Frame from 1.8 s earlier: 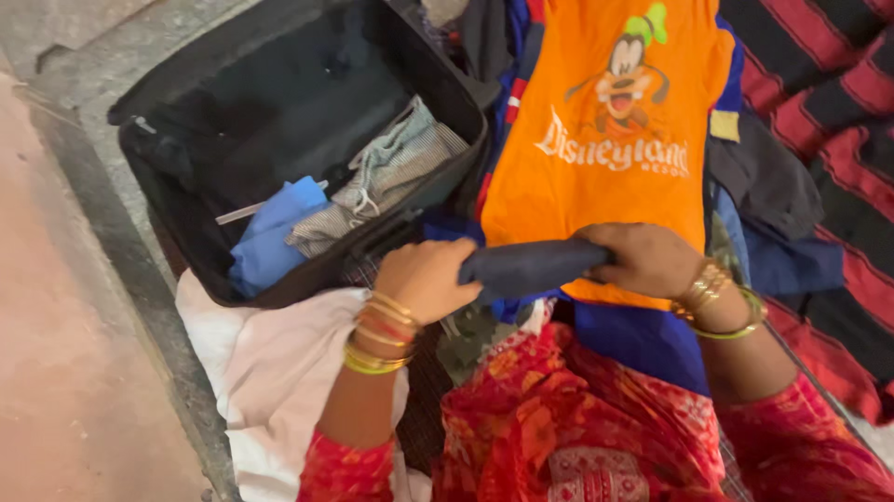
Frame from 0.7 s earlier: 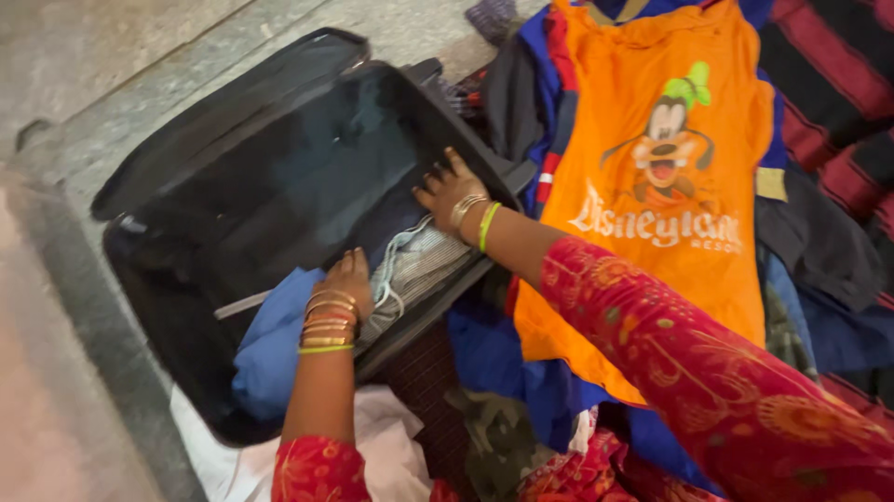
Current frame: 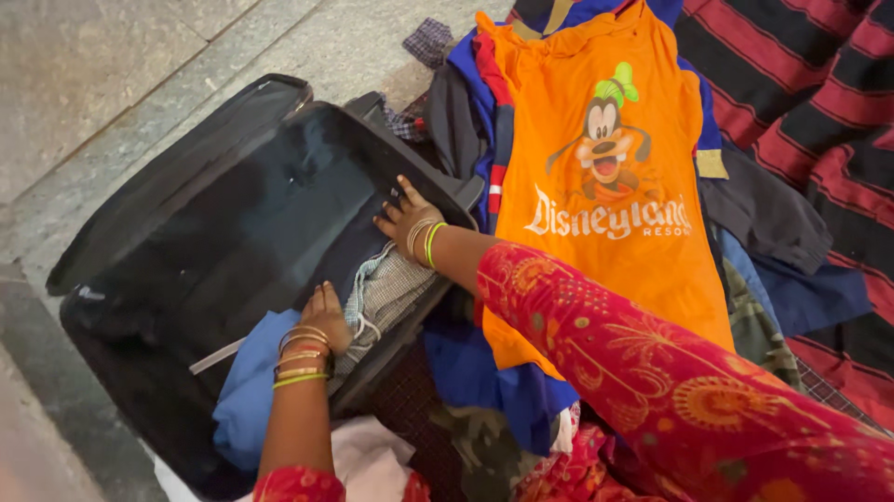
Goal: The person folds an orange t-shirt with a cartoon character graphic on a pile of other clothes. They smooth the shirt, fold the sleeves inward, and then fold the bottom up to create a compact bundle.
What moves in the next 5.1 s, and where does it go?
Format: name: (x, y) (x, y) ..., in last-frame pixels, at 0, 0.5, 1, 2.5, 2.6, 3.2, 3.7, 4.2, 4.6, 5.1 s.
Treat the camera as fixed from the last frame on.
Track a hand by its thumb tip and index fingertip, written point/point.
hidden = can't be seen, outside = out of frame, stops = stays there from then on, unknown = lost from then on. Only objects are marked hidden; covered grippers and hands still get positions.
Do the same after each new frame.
left hand: (340, 321)/(324, 279) (340, 317)/(325, 294) (545, 310)/(517, 270) (514, 353)/(504, 317) (512, 352)/(502, 316) (506, 354)/(496, 320) (551, 316)/(519, 293) (546, 307)/(520, 263) stops
right hand: (404, 246)/(378, 222) (399, 238)/(368, 205) (618, 291)/(642, 250) (639, 334)/(664, 292) (639, 335)/(664, 292) (650, 341)/(667, 298) (619, 301)/(632, 273) (592, 287)/(620, 239) stops

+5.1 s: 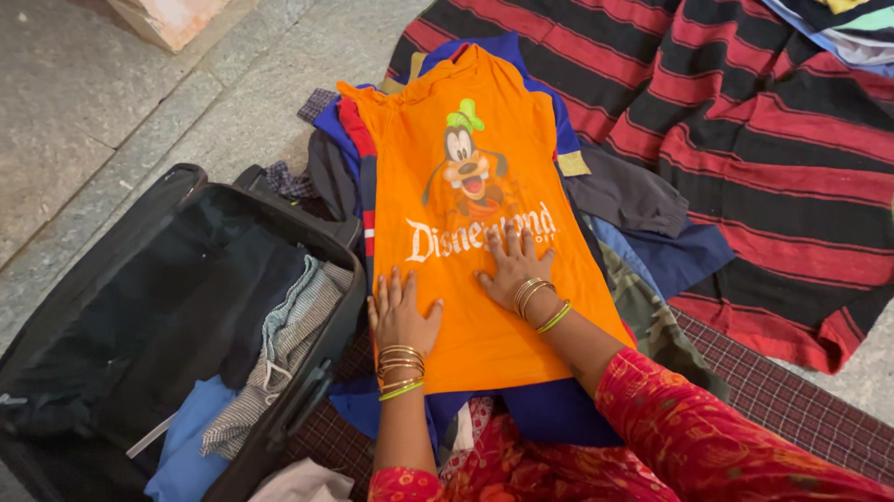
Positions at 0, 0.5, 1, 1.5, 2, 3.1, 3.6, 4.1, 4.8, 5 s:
orange cartoon t-shirt: (476, 218) (476, 218) (476, 218) (476, 218) (476, 218) (465, 210) (478, 222) (472, 221) (497, 222) (500, 219)
left hand: (438, 303)/(410, 270) (440, 303)/(411, 270) (445, 301)/(418, 267) (444, 304)/(415, 271) (442, 307)/(413, 275) (444, 304)/(418, 274) (443, 308)/(417, 277) (441, 307)/(413, 276) (442, 303)/(421, 280) (440, 309)/(412, 297)
right hand: (477, 277)/(492, 231) (478, 277)/(492, 230) (484, 274)/(500, 227) (480, 276)/(495, 229) (401, 166)/(401, 153) (334, 164)/(322, 131) (363, 124)/(370, 121) (361, 124)/(367, 100) (481, 111)/(487, 125) (475, 95)/(483, 98)

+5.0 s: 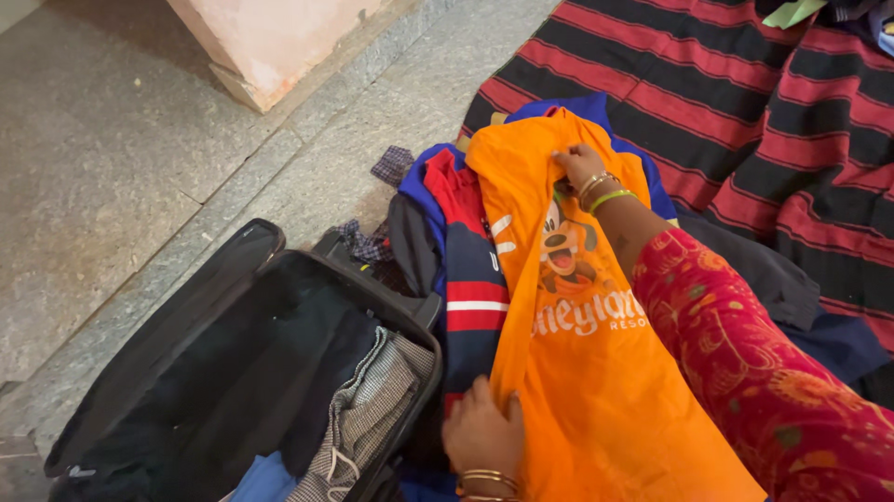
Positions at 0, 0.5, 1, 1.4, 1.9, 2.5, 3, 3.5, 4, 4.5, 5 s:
orange cartoon t-shirt: (584, 296) (591, 277) (608, 295) (612, 293) (621, 296) (615, 298) (610, 299) (610, 303) (599, 298) (603, 289) (611, 295)
left hand: (514, 397)/(482, 379) (554, 377)/(530, 364) (597, 448)/(589, 418) (641, 439)/(649, 420) (697, 447)/(685, 453) (738, 470)/(725, 465) (749, 487)/(736, 474) (663, 451)/(645, 401) (618, 434)/(596, 427) (659, 468)/(647, 451) (657, 482)/(614, 434)
right hand: (554, 155)/(562, 157) (574, 84)/(577, 65) (610, 180)/(609, 192) (640, 130)/(630, 132) (643, 165)/(636, 174) (640, 174)/(638, 172) (619, 179)/(629, 171) (652, 299)/(642, 288) (699, 382)/(714, 405) (726, 429)/(724, 431) (711, 440)/(706, 443)

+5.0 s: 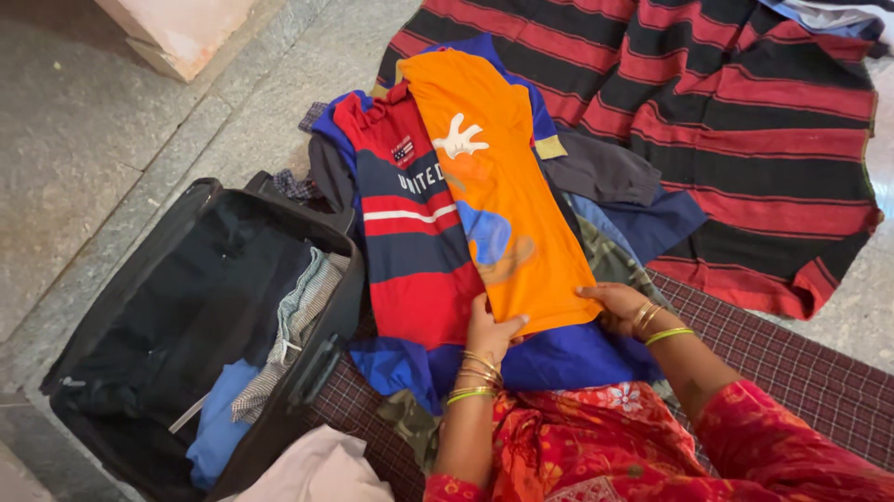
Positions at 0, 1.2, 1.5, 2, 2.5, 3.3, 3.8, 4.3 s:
orange cartoon t-shirt: (500, 195) (467, 206) stops
left hand: (526, 315)/(499, 292) (534, 355)/(518, 333) (513, 353)/(509, 339) (510, 342)/(506, 338) (522, 345)/(519, 338) (528, 356)/(534, 335) (531, 361)/(536, 333) (469, 348)/(452, 311)
right hand: (576, 289)/(575, 294) (531, 337)/(523, 347) (531, 341)/(519, 348) (529, 342)/(516, 346) (525, 354)/(522, 359) (528, 357)/(520, 360) (546, 326)/(537, 342) (533, 330)/(529, 342)

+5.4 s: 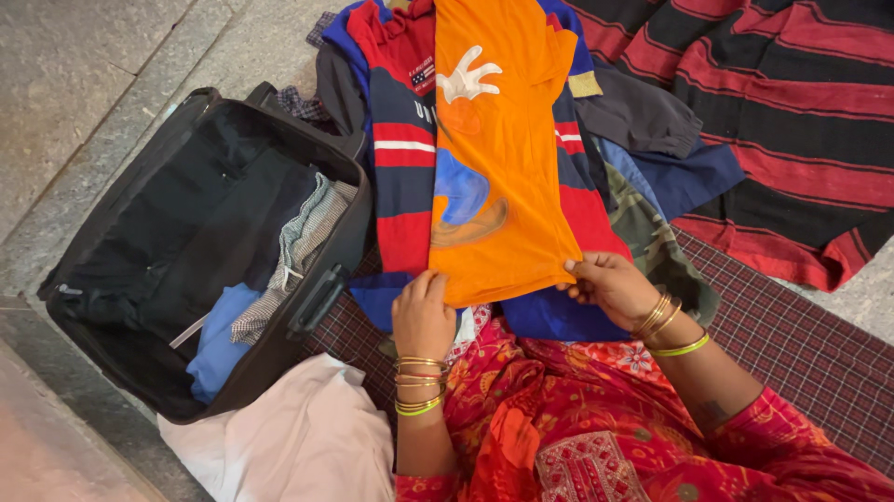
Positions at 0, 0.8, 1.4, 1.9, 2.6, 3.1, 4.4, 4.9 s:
left hand: (445, 304)/(443, 274) (427, 295)/(421, 287) (433, 319)/(431, 306) (459, 323)/(445, 305) (566, 325)/(556, 298) (563, 329)/(550, 305) (555, 322)/(549, 318) (561, 321)/(553, 318)
right hand: (570, 263)/(569, 276) (579, 278)/(579, 294) (593, 296)/(597, 306) (588, 312)/(612, 322) (561, 64)/(555, 61) (572, 37)/(567, 30) (572, 75)/(573, 62) (582, 68)/(584, 56)

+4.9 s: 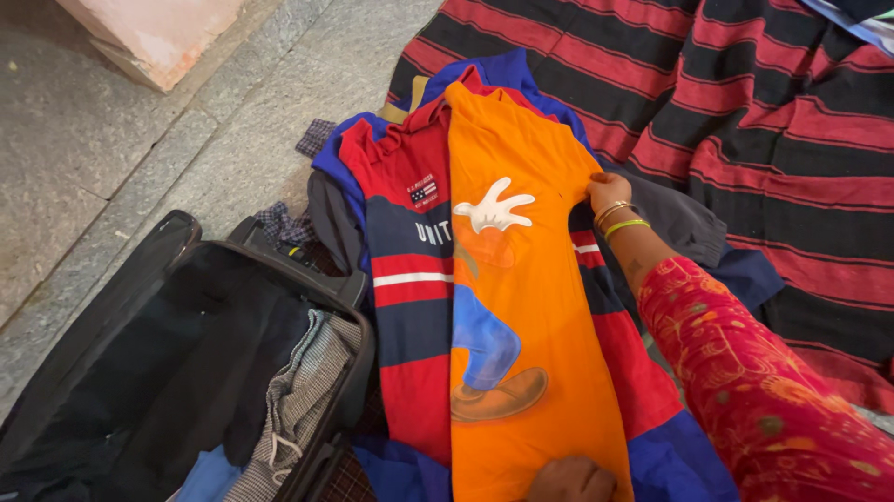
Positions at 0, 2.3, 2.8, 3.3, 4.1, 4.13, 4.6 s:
right hand: (589, 183)/(589, 171) (488, 90)/(480, 64) (575, 383)/(556, 343) (612, 490)/(578, 453) outside/(586, 467) outside/(585, 465) (608, 501)/(589, 459)

